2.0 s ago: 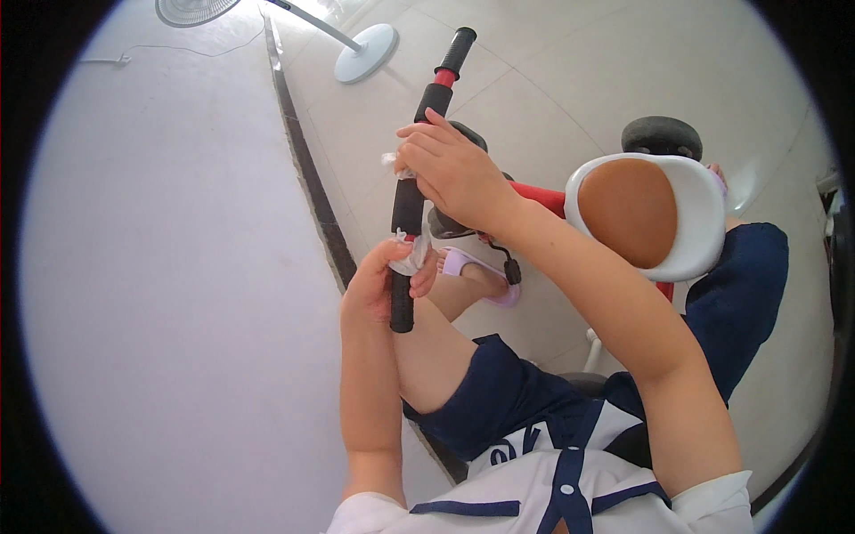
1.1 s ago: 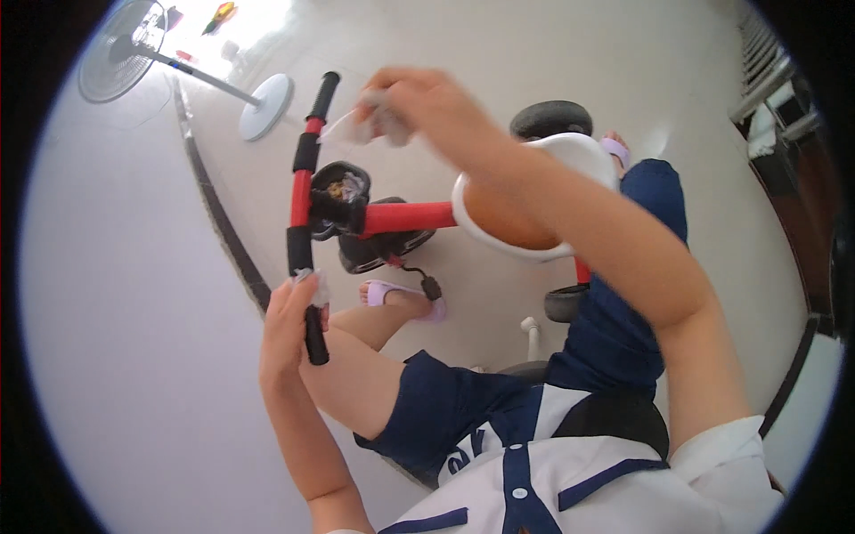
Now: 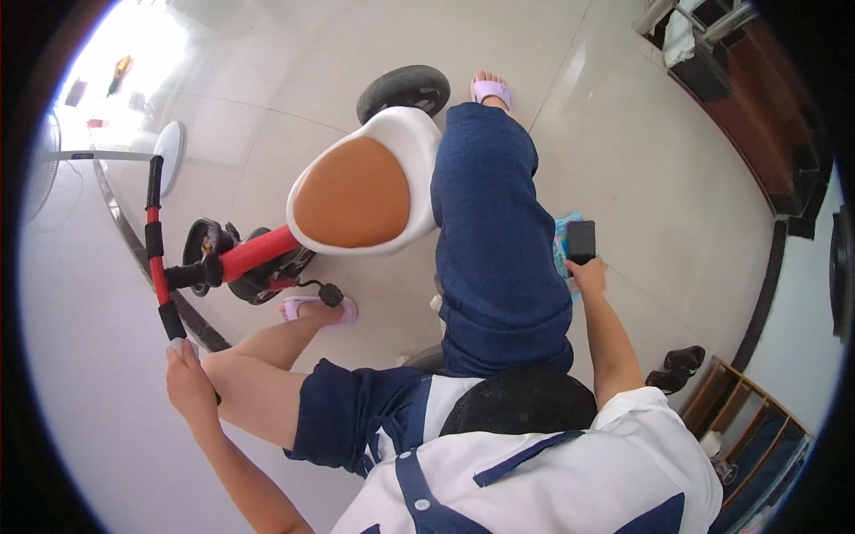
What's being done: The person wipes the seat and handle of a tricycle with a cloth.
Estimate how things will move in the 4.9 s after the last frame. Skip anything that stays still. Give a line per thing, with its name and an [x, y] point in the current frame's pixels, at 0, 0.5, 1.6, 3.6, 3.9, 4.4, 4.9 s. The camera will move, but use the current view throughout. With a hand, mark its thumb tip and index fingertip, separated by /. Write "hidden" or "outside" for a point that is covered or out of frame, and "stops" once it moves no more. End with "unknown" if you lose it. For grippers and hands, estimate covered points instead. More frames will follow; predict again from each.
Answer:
red tricycle with brown and white seat: [267, 246] [263, 247] [261, 248] [267, 249] [263, 247] [271, 245] [248, 266]
white wet wipe: [574, 284] [574, 281] hidden hidden hidden [613, 188] [439, 80]
black smartphone: [581, 247] [581, 243] [579, 252] [570, 274] [565, 259] [595, 247] hidden
left hand: [183, 343]/[180, 353] [184, 349]/[179, 352] [176, 340]/[187, 345] [181, 334]/[192, 342] [174, 338]/[186, 348] [177, 337]/[198, 338] [195, 335]/[209, 349]
right hand: [564, 264]/[593, 262] [565, 256]/[598, 253] [579, 262]/[600, 262] [565, 278]/[586, 236] [557, 284]/[584, 240] [619, 170]/[620, 171] [451, 68]/[422, 46]

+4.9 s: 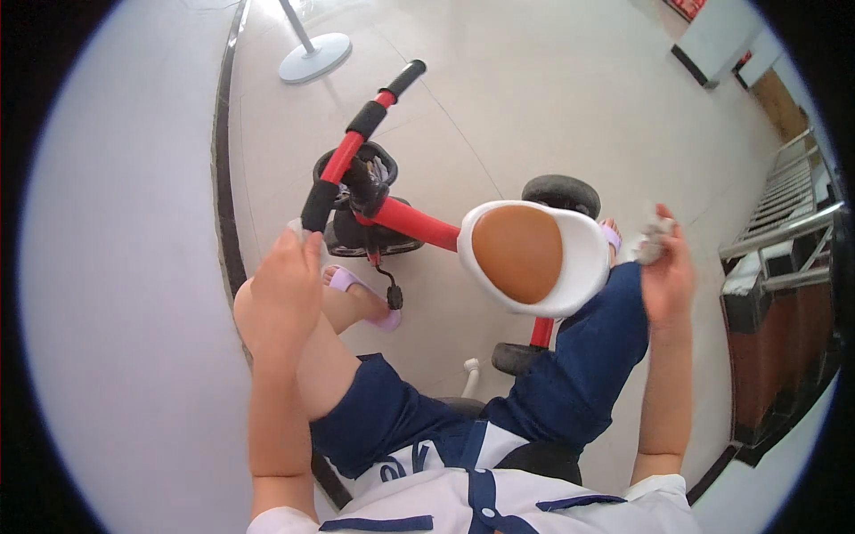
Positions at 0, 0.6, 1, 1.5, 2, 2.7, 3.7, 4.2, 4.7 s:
red tricycle with brown and white seat: [427, 228] [392, 226] [369, 227] [405, 219] [389, 218] [405, 224] [417, 226] [428, 220] [420, 222]
white wet wipe: [297, 230] [325, 235] [326, 242] [331, 240] [326, 247] [334, 240] [294, 247] [271, 237] [447, 237]
white wet wipe: [652, 238] [322, 173] [312, 196] [387, 93] [367, 96] [415, 68] [493, 220] [494, 211] [482, 211]
left hand: [311, 232]/[301, 256] [336, 243]/[324, 257] [342, 250]/[325, 263] [343, 249]/[327, 262] [340, 253]/[323, 264] [344, 250]/[326, 261] [304, 245]/[300, 278] [288, 231]/[292, 244] [422, 243]/[441, 218]
right hand: [666, 239]/[657, 209] [339, 160]/[338, 165] [335, 176]/[328, 190] [394, 75]/[386, 83] [393, 112]/[365, 110] [441, 67]/[417, 67] [504, 266]/[486, 234] [520, 229]/[510, 203] [510, 231]/[502, 203]

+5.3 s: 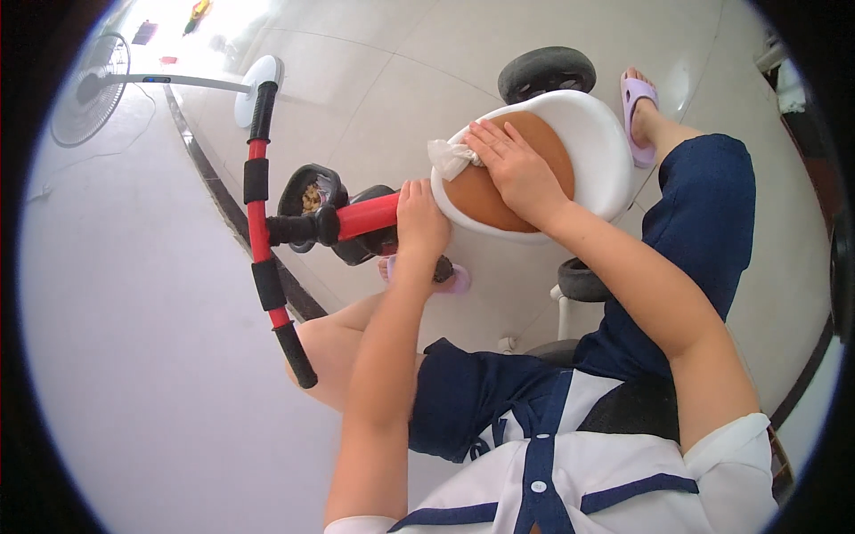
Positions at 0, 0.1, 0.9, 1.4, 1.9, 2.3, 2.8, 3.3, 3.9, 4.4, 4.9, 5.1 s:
white wet wipe: [423, 203] [424, 200] [430, 183] [406, 196] [376, 209] [366, 217] [363, 231] [386, 223] [429, 211] [416, 209] [400, 219] [407, 217]
white wet wipe: [450, 158] [451, 157] [456, 155] [456, 154] [459, 153] [463, 152] [469, 152] [470, 152] [465, 154] stops
left hand: [438, 207]/[436, 187] [434, 208]/[430, 190] [425, 205]/[425, 186] [414, 232]/[401, 196] [409, 229]/[367, 213] [358, 224]/[352, 227] [347, 228]/[348, 231] [380, 214]/[373, 216] [427, 203]/[423, 208] [415, 198]/[415, 205] [407, 205]/[399, 210] [416, 202]/[415, 203]

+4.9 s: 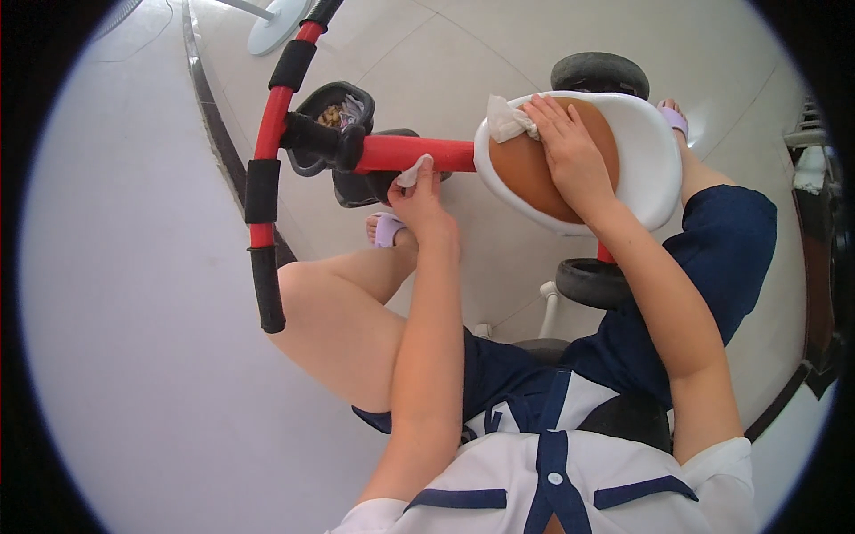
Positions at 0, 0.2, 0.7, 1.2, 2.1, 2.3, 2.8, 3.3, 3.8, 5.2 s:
white wet wipe: [414, 171] [421, 172] [458, 180] [388, 165] [425, 122] [450, 123] [468, 185] [456, 183] [463, 180] [457, 165]
left hand: [427, 157]/[414, 162] [436, 158]/[432, 159] [482, 171]/[473, 161] [387, 154]/[388, 152] [388, 151]/[401, 142] [402, 150]/[420, 142] [446, 157]/[463, 142] [435, 156]/[452, 141] [432, 170]/[456, 156] [454, 163]/[444, 166]

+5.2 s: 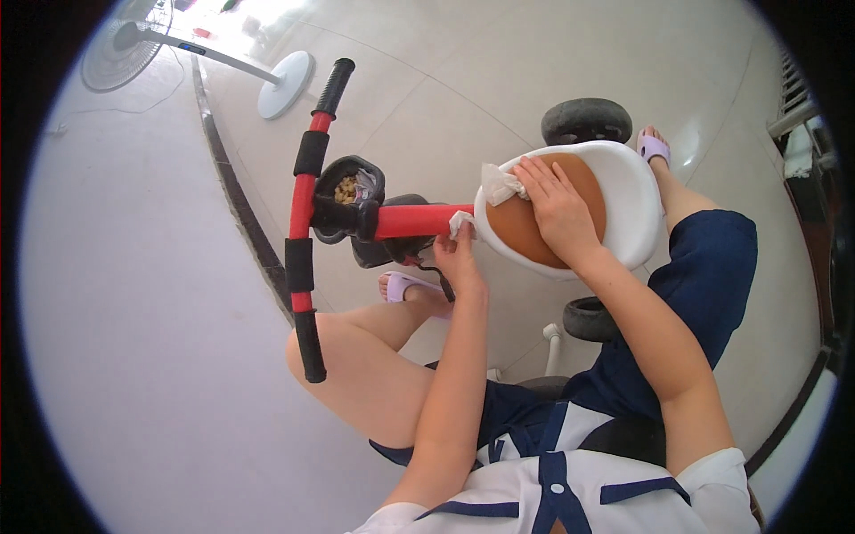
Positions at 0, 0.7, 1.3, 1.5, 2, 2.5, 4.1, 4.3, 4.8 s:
white wet wipe: [460, 223] [456, 215] [429, 210] [462, 214] [450, 208] [471, 220] [438, 205] [453, 206] [444, 207]
left hand: [457, 222]/[448, 224] [459, 208]/[454, 202] [428, 203]/[421, 202] [468, 207]/[472, 197] [436, 210]/[432, 199] [483, 205]/[502, 190] [431, 221]/[429, 203] [448, 226]/[443, 198] [468, 197]/[458, 202]

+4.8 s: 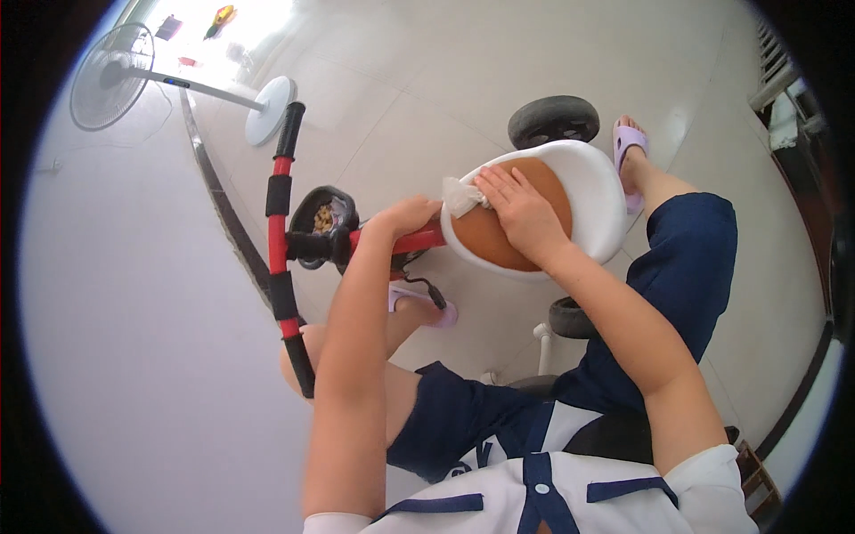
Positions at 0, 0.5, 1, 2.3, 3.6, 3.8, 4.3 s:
white wet wipe: [422, 222] [414, 223] [406, 225] [261, 236] [314, 229] [312, 221] [330, 212]
white wet wipe: [462, 196] [464, 194] [465, 192] [473, 189] [481, 192] stops
left hand: [446, 210]/[440, 215] [446, 177]/[453, 194] [411, 258]/[409, 234] [290, 278]/[269, 257] [301, 218]/[297, 228] [301, 205]/[294, 206] [312, 194]/[312, 210]

